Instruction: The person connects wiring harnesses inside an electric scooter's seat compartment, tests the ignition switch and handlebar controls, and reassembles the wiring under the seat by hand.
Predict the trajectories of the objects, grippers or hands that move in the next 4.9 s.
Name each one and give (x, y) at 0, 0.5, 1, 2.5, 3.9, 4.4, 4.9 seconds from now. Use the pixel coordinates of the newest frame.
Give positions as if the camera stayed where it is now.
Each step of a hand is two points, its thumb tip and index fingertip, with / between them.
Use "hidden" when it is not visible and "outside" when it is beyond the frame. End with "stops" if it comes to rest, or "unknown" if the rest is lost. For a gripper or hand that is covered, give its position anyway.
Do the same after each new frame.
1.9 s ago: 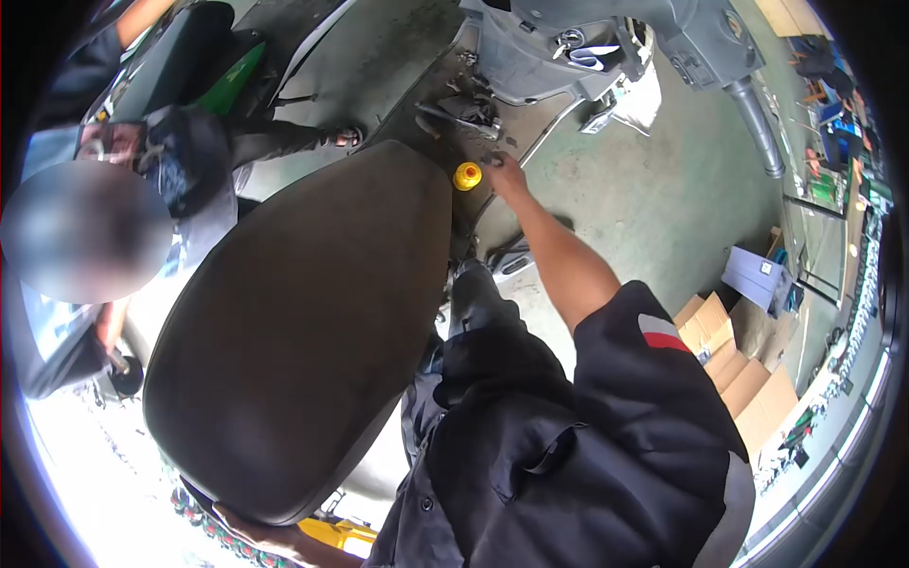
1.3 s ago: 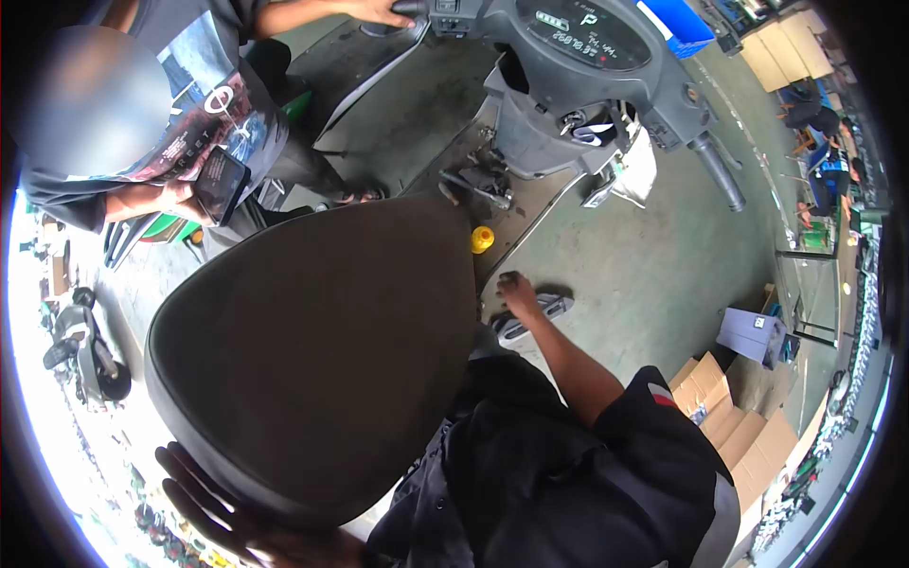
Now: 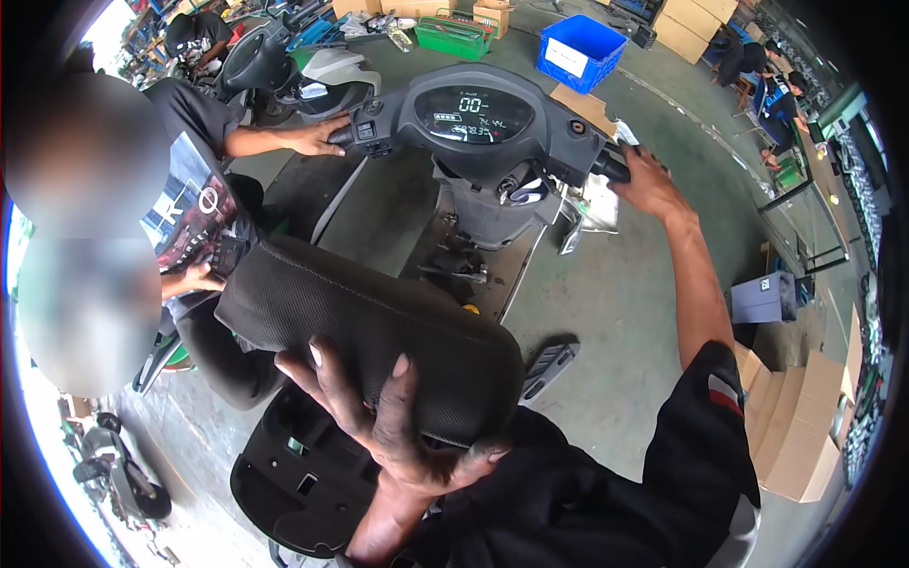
black scooter seat with white underside: (372, 338) (365, 330) (364, 315) (428, 207) (419, 273) stops
left hand: (511, 451)/(392, 355) (512, 444)/(381, 332) (504, 423)/(371, 307) (527, 219)/(479, 159) (357, 521)/(342, 521) (342, 514)/(330, 514) (343, 516)/(333, 514)
right hand: (614, 192)/(622, 148) (612, 181)/(621, 128) (612, 177)/(620, 128) (615, 168)/(618, 134) (513, 391)/(521, 366) (488, 424)/(495, 408) (469, 441)/(476, 426)

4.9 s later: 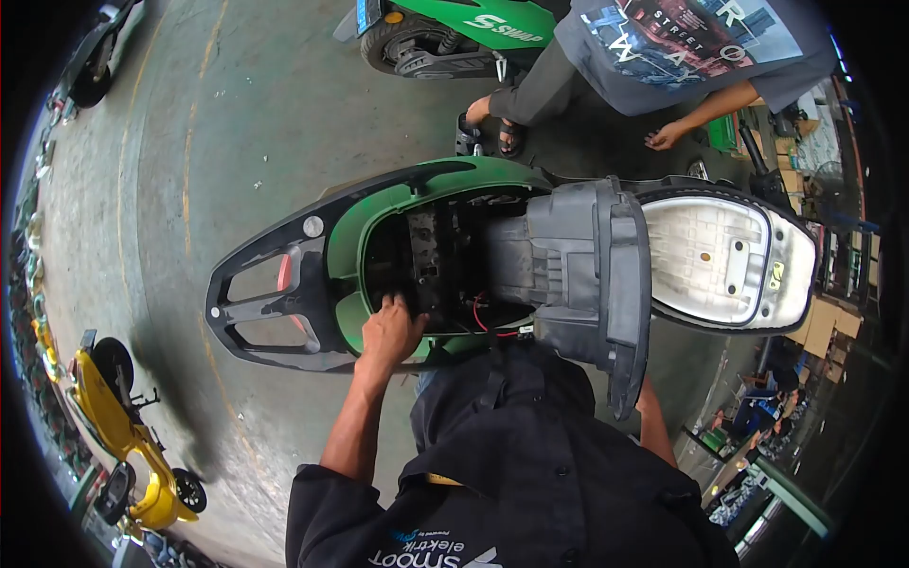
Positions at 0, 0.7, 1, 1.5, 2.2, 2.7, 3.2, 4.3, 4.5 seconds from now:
wiring harness with white connector and red wire: (480, 308) (480, 308) (481, 309) (483, 312) (485, 315) (463, 303) (448, 284) (446, 266) (464, 267)
left hand: (424, 316)/(397, 298) (473, 248)/(479, 228) (464, 250)/(471, 234) (458, 273)/(462, 256) (482, 311)/(474, 297) (465, 329)/(470, 299) (473, 227)/(473, 174) (410, 187)/(381, 178) (410, 189)/(379, 178)
right hand: (619, 364)/(615, 356) (557, 380)/(557, 355) (561, 377)/(566, 365) (559, 379)/(562, 367) (559, 372)/(552, 349) (479, 324)/(475, 296) (465, 296)/(473, 273) (444, 268)/(440, 260) (460, 254)/(458, 251)

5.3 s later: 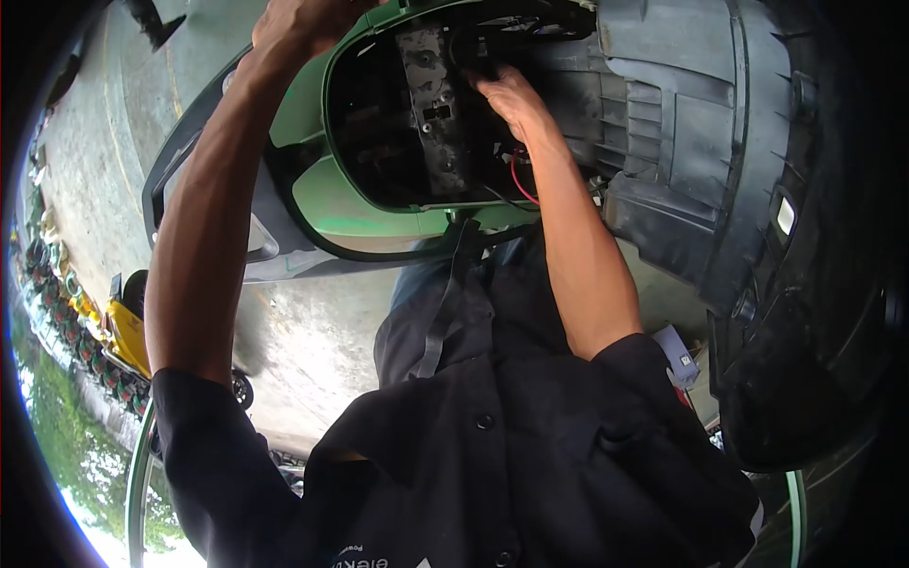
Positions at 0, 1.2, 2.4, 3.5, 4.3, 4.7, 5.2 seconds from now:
wiring harness with white connector and red wire: (511, 149) (478, 77) (486, 74) (484, 89) (473, 108) (517, 117) (534, 168)
left hand: outside outside outside outside outside outside (521, 93)/(517, 61)
right hand: (459, 73)/(467, 67) (456, 61)/(474, 56) (460, 58)/(475, 45) (460, 68)/(480, 63) (464, 122)/(458, 112) (508, 131)/(509, 109) (538, 192)/(543, 161)

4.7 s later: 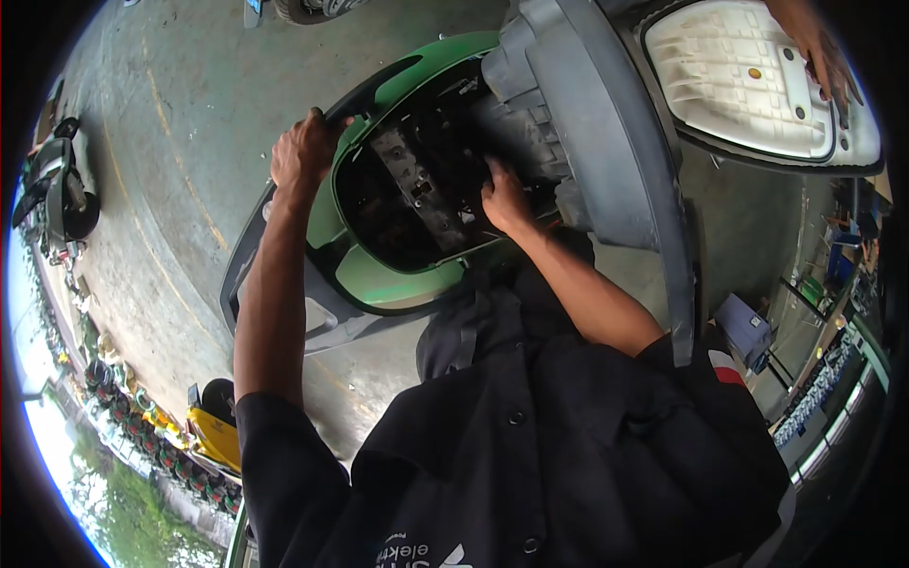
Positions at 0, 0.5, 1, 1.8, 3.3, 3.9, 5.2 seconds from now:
wiring harness with white connector and red wire: (483, 168) (508, 203) (480, 173) (475, 179) (429, 141) (432, 144) (445, 163)
left hand: (350, 119)/(317, 128) (471, 151)/(460, 127) (463, 155)/(465, 146) (392, 214)/(387, 202) (365, 127)/(379, 153) (359, 134)/(375, 156) (354, 163)/(384, 183)
right hand: (480, 182)/(475, 164) (518, 220)/(512, 194) (487, 169)/(479, 161) (468, 163)/(480, 170) (422, 151)/(429, 141) (433, 159)/(425, 140) (444, 165)/(435, 150)

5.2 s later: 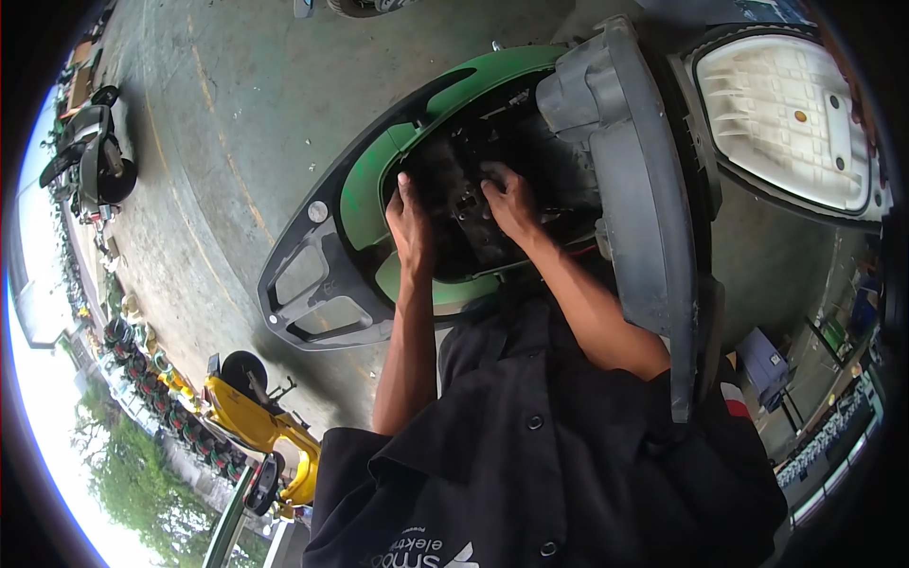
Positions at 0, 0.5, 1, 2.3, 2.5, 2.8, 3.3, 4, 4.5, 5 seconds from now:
wiring harness with white connector and red wire: (491, 179) (497, 170) (515, 188) (509, 225) (511, 226) (514, 228) (519, 232) (550, 234) (550, 234) hidden
left hand: (403, 174)/(430, 193) (418, 187)/(413, 186) (432, 196)/(411, 178) (482, 205)/(490, 187) (486, 196)/(493, 180) (495, 196)/(499, 180) (499, 236)/(500, 211) (427, 176)/(414, 160) unknown
right hand: (490, 180)/(483, 164) (499, 180)/(491, 164) (516, 193)/(510, 173) (530, 221)/(520, 215) (533, 223)/(522, 217) (526, 232)/(516, 227) (523, 245)/(512, 234) (560, 288)/(549, 263) unknown

